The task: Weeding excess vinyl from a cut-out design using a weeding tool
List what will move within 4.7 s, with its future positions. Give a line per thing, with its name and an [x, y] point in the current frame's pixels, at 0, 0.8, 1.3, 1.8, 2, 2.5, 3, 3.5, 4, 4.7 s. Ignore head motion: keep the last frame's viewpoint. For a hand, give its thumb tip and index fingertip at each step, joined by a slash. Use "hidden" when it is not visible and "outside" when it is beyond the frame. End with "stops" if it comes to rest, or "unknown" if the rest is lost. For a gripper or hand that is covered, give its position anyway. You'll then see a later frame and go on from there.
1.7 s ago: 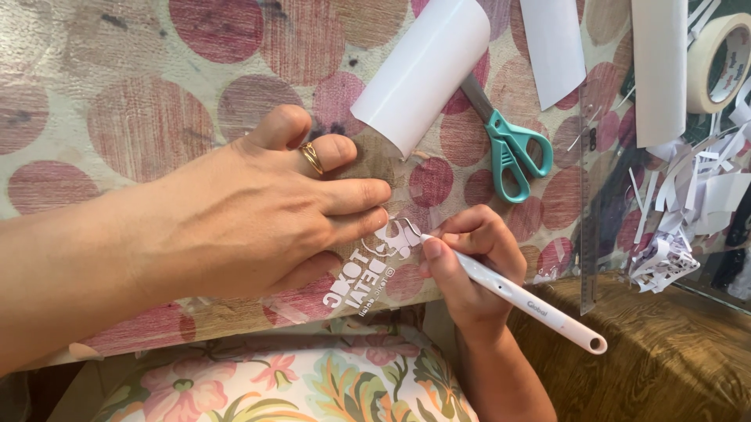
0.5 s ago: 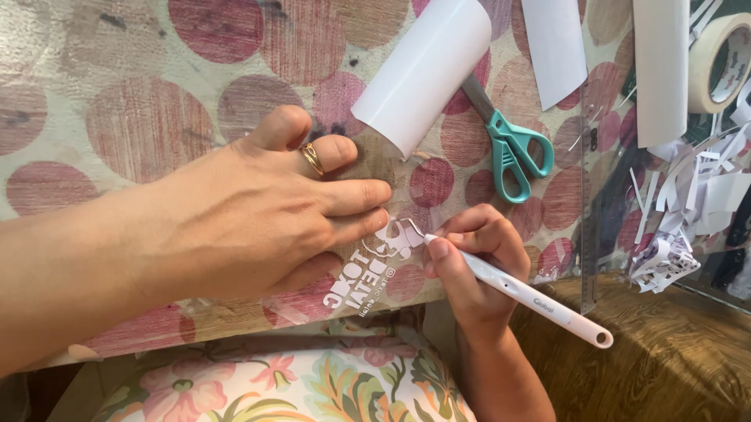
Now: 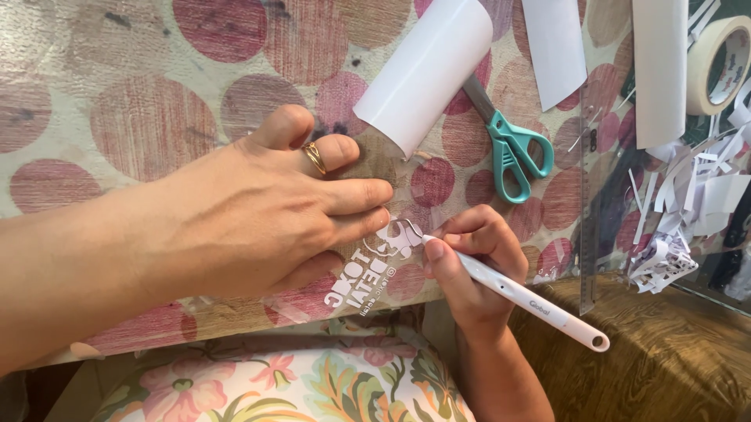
white weeding hook tool: [518, 295] [526, 280] [549, 273] [614, 355] [644, 374] [631, 330] [605, 319] [726, 357] outside [583, 337]
left hand: [329, 258]/[374, 214] [334, 253]/[377, 211] [333, 256]/[373, 212] [325, 263]/[379, 216] [328, 268]/[378, 208] [324, 254]/[378, 204] [327, 253]/[386, 202] [327, 253]/[382, 201] [324, 252]/[375, 198] [329, 257]/[378, 218]
right hand: [434, 241]/[458, 258] [441, 245]/[469, 260] [467, 258]/[489, 266] [568, 321]/[577, 329] [625, 323]/[624, 341] [645, 293]/[636, 293] [625, 285]/[618, 281] [710, 308]/[701, 308] outside/[727, 293] [502, 291]/[519, 282]

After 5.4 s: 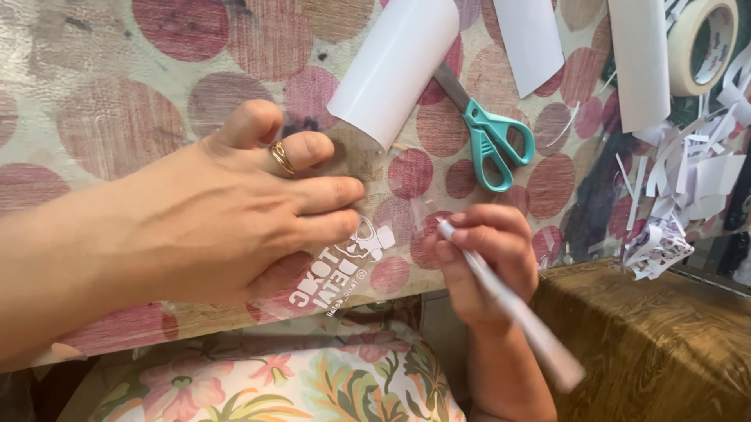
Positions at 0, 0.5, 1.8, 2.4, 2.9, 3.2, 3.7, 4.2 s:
white weeding hook tool: [505, 298] [424, 302] [497, 280] [495, 286] [498, 276] [533, 276] [571, 344] [574, 319]
left hand: [299, 255]/[337, 227] [295, 273]/[330, 218] [299, 291]/[352, 270] [298, 290]/[354, 269] [297, 293]/[356, 269] [293, 296]/[355, 270] [302, 293]/[362, 257] [311, 303]/[363, 263]
right hand: [437, 242]/[454, 239] [399, 252]/[398, 239] [406, 257]/[426, 257] [401, 258]/[424, 259] [408, 254]/[429, 257] [474, 260]/[482, 258] [567, 296]/[573, 301] [582, 291]/[578, 288]

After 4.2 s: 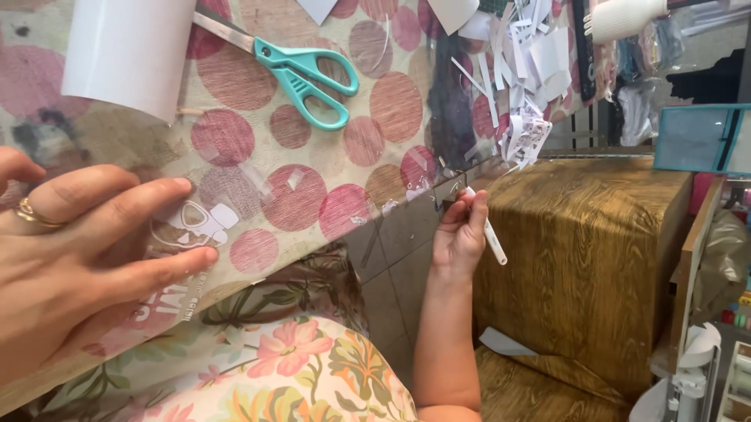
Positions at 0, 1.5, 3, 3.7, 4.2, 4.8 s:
white weeding hook tool: [486, 226] [515, 229] [465, 198] [473, 215] [431, 255] [385, 290]
clear sheet with white vinyl design: [178, 260] [181, 260] [177, 260] [173, 280] [155, 285] [160, 277]
left hand: [159, 314]/[206, 249] [163, 311]/[205, 248] [160, 307]/[203, 249] [160, 305]/[161, 226] [141, 296]/[134, 248] [129, 252]/[123, 236]
right hand: [483, 198]/[479, 198] [496, 196]/[496, 202] [472, 198]/[469, 188] [485, 215]/[479, 202] [430, 246]/[413, 231] [368, 286]/[352, 261]

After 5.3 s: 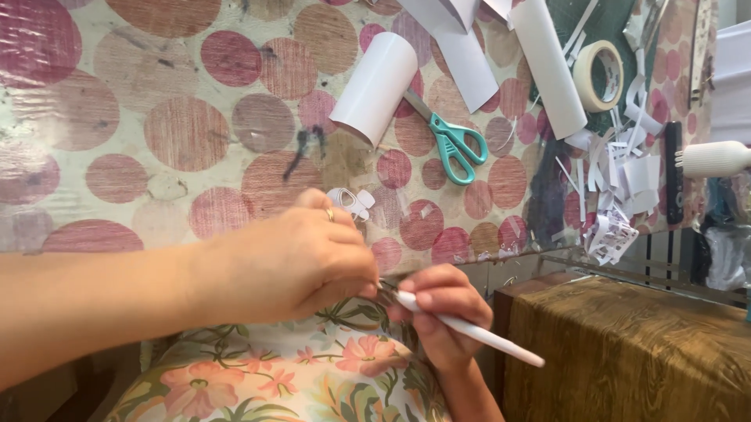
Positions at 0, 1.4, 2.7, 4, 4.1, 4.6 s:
white weeding hook tool: [462, 327] [475, 198] [475, 207] [478, 199] [478, 197] [478, 192]
left hand: [375, 291]/[356, 292] [345, 265]/[364, 216] [341, 279]/[367, 220] stops
right hand: [423, 316]/[426, 304] [398, 194]/[417, 192] [398, 199]/[417, 197] [399, 196]/[421, 196] stops

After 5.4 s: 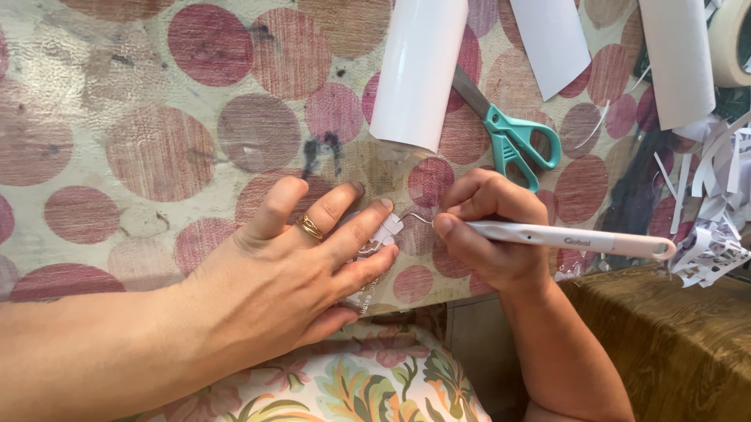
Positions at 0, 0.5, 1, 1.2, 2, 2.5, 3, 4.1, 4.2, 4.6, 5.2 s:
white weeding hook tool: [544, 236] [543, 240] [551, 236] [548, 238] [551, 241] [550, 240] [559, 238] [552, 238] [553, 238] [593, 257] outside
left hand: [349, 320]/[388, 252] [348, 319]/[388, 252] [349, 320]/[388, 252] [349, 318]/[387, 251] [348, 317]/[388, 252] [349, 318]/[387, 253] [350, 318]/[388, 253] [349, 314]/[382, 251] [349, 314]/[382, 251] [347, 315]/[384, 250] [342, 328]/[397, 270]
right hand: [438, 220]/[468, 226] [438, 219]/[467, 228] [443, 221]/[469, 230] [440, 220]/[466, 228] [444, 221]/[470, 232] [442, 219]/[471, 231] [445, 222]/[475, 236] [442, 219]/[471, 234] [443, 219]/[472, 234] [496, 243]/[520, 252] outside

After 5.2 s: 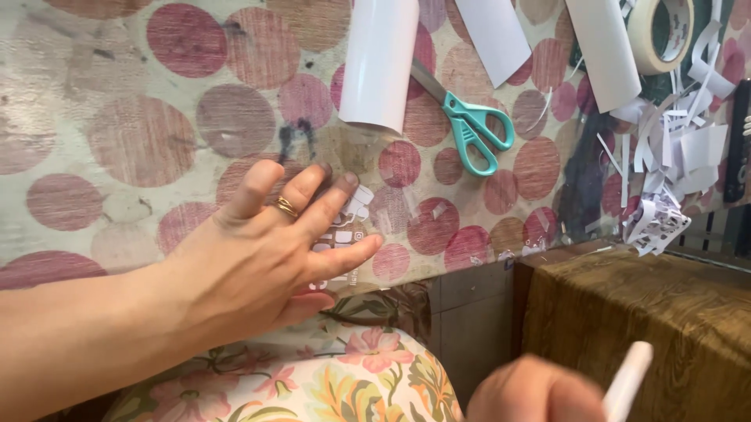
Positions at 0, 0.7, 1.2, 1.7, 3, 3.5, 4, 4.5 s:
white weeding hook tool: [624, 387] [478, 256] [469, 254] [472, 249] [471, 249] [475, 250] [478, 253] [471, 257]
left hand: [325, 303]/[373, 241] [327, 300]/[362, 226] stops
right hand: outside [401, 217]/[421, 227] [397, 216]/[417, 225] [397, 215]/[419, 223] [395, 217]/[419, 226] [393, 219]/[424, 230] [400, 222]/[425, 233] [391, 224]/[419, 234]

